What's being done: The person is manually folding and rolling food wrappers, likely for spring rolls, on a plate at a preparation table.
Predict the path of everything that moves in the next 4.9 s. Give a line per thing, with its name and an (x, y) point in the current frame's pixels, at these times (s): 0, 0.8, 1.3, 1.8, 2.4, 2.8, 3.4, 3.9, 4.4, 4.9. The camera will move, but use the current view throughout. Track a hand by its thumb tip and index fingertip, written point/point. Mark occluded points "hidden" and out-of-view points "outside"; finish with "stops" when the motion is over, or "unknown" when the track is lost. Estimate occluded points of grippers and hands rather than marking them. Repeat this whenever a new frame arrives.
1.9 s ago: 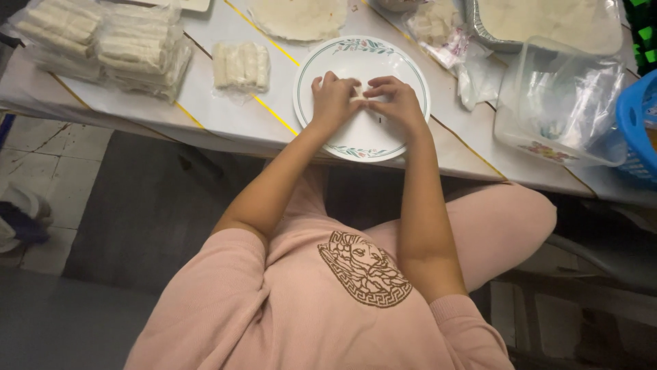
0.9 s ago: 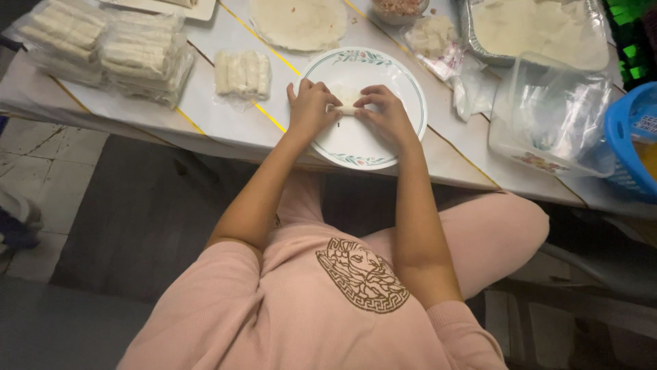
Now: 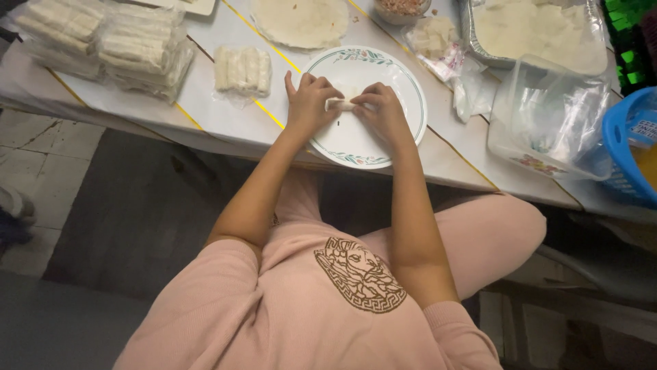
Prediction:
white spring roll: (345, 105) (344, 107) (344, 107) (347, 104) (347, 103) (346, 104) (348, 102) (351, 98) stops
left hand: (336, 107)/(340, 97) (338, 111)/(338, 102) (338, 109)/(338, 104) (337, 109)/(338, 102) (345, 104)/(343, 104) (341, 106)/(342, 104) (343, 101)/(340, 103) (353, 102)/(350, 99) (360, 100)/(353, 87) (357, 100)/(351, 90)
right hand: (355, 109)/(354, 103) (353, 110)/(353, 104) (351, 112)/(352, 105) (351, 112)/(349, 96) (350, 106)/(349, 100) (352, 107)/(351, 100) (353, 104)/(353, 95) (355, 95)/(364, 87) (360, 86)/(371, 77) (366, 87)/(369, 78)

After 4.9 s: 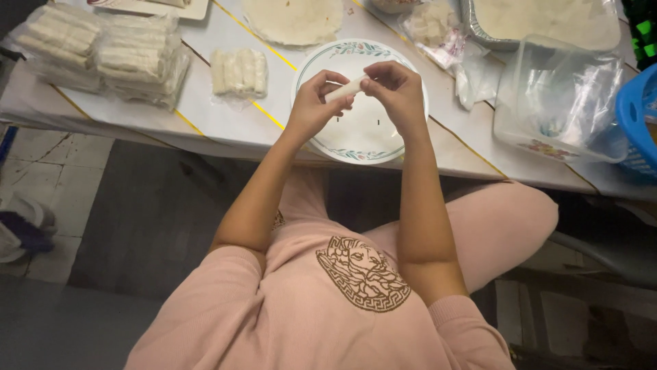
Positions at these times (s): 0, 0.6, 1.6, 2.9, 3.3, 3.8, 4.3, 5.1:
left hand: (353, 97)/(346, 87) (352, 95)/(354, 79) (359, 98)/(345, 58) (352, 92)/(351, 72) (351, 92)/(349, 72) (351, 92)/(349, 75) (352, 91)/(350, 75) (354, 91)/(357, 80)

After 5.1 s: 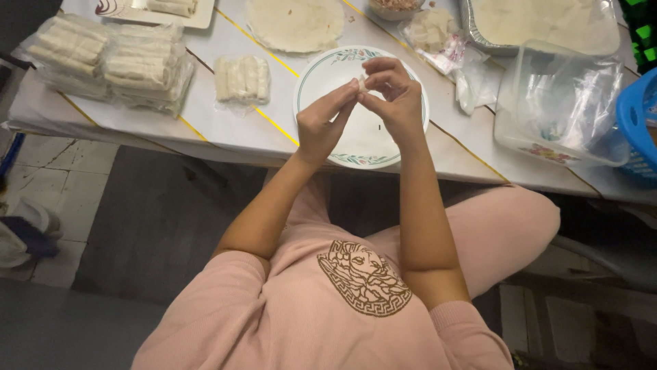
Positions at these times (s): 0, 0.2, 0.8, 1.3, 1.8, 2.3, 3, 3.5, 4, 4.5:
right hand: (357, 92)/(366, 89) (356, 98)/(373, 66) (357, 96)/(368, 85) (355, 96)/(363, 79) (354, 94)/(361, 90) (363, 85)/(365, 85) (366, 92)/(367, 91) (361, 98)/(372, 78) (357, 91)/(362, 79) (357, 99)/(361, 81)

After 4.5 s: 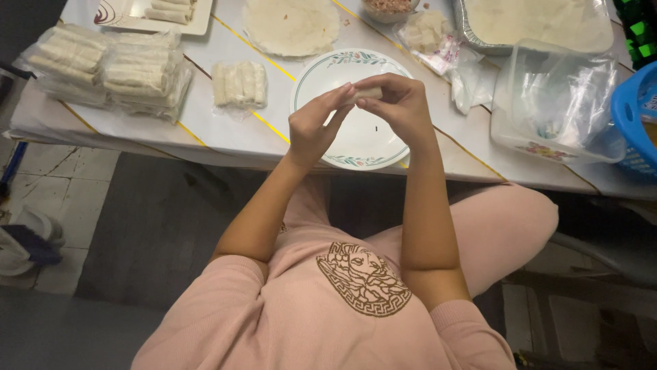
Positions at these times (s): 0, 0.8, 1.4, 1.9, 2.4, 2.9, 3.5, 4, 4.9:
left hand: (352, 101)/(352, 85) (354, 105)/(349, 84) (354, 105)/(344, 73) (355, 104)/(331, 67) (347, 101)/(344, 81) (342, 101)/(345, 90) (344, 106)/(342, 98) (333, 104)/(340, 98) (327, 102)/(322, 65)
right hand: (353, 102)/(356, 85) (357, 108)/(365, 73) (359, 108)/(361, 92) (359, 105)/(363, 90) (360, 108)/(361, 92) (361, 109)/(362, 90) (353, 113)/(354, 97) (355, 111)/(356, 96) (348, 110)/(352, 78)

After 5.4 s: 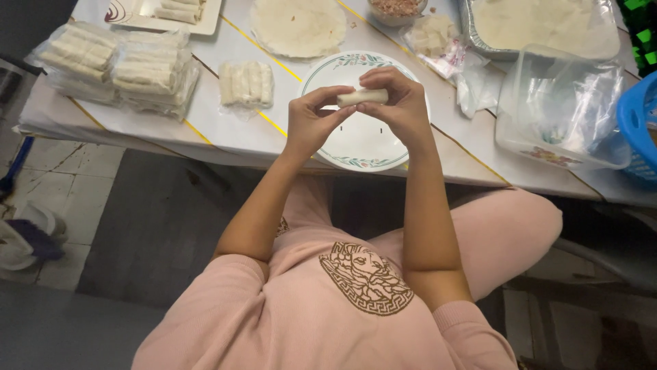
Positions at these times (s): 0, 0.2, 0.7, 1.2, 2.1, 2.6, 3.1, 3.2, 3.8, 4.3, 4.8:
left hand: (358, 110)/(351, 89) (352, 107)/(345, 88) (357, 110)/(349, 78) (352, 109)/(336, 67) (352, 108)/(333, 66) (352, 105)/(349, 93) (356, 111)/(344, 81) (356, 111)/(340, 71) (353, 109)/(347, 93) (352, 109)/(348, 91) (355, 109)/(343, 75)

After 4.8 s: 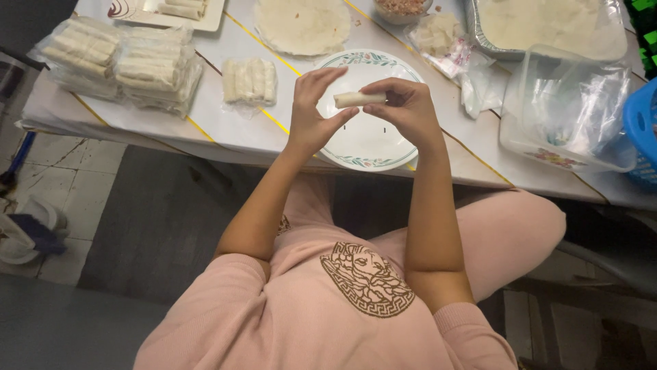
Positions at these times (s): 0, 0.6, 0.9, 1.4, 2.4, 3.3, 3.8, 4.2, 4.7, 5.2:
left hand: (359, 107)/(348, 73) (358, 104)/(354, 99) (363, 110)/(355, 80) (359, 106)/(354, 80) (357, 104)/(346, 76) (353, 105)/(353, 91) stops
right hand: (363, 107)/(364, 93) (362, 109)/(364, 94) (363, 109)/(363, 95) (362, 109)/(363, 94) (364, 106)/(364, 91) (371, 100)/(375, 71) (363, 105)/(369, 80) (361, 107)/(365, 79) (361, 107)/(366, 92) (361, 111)/(366, 97)

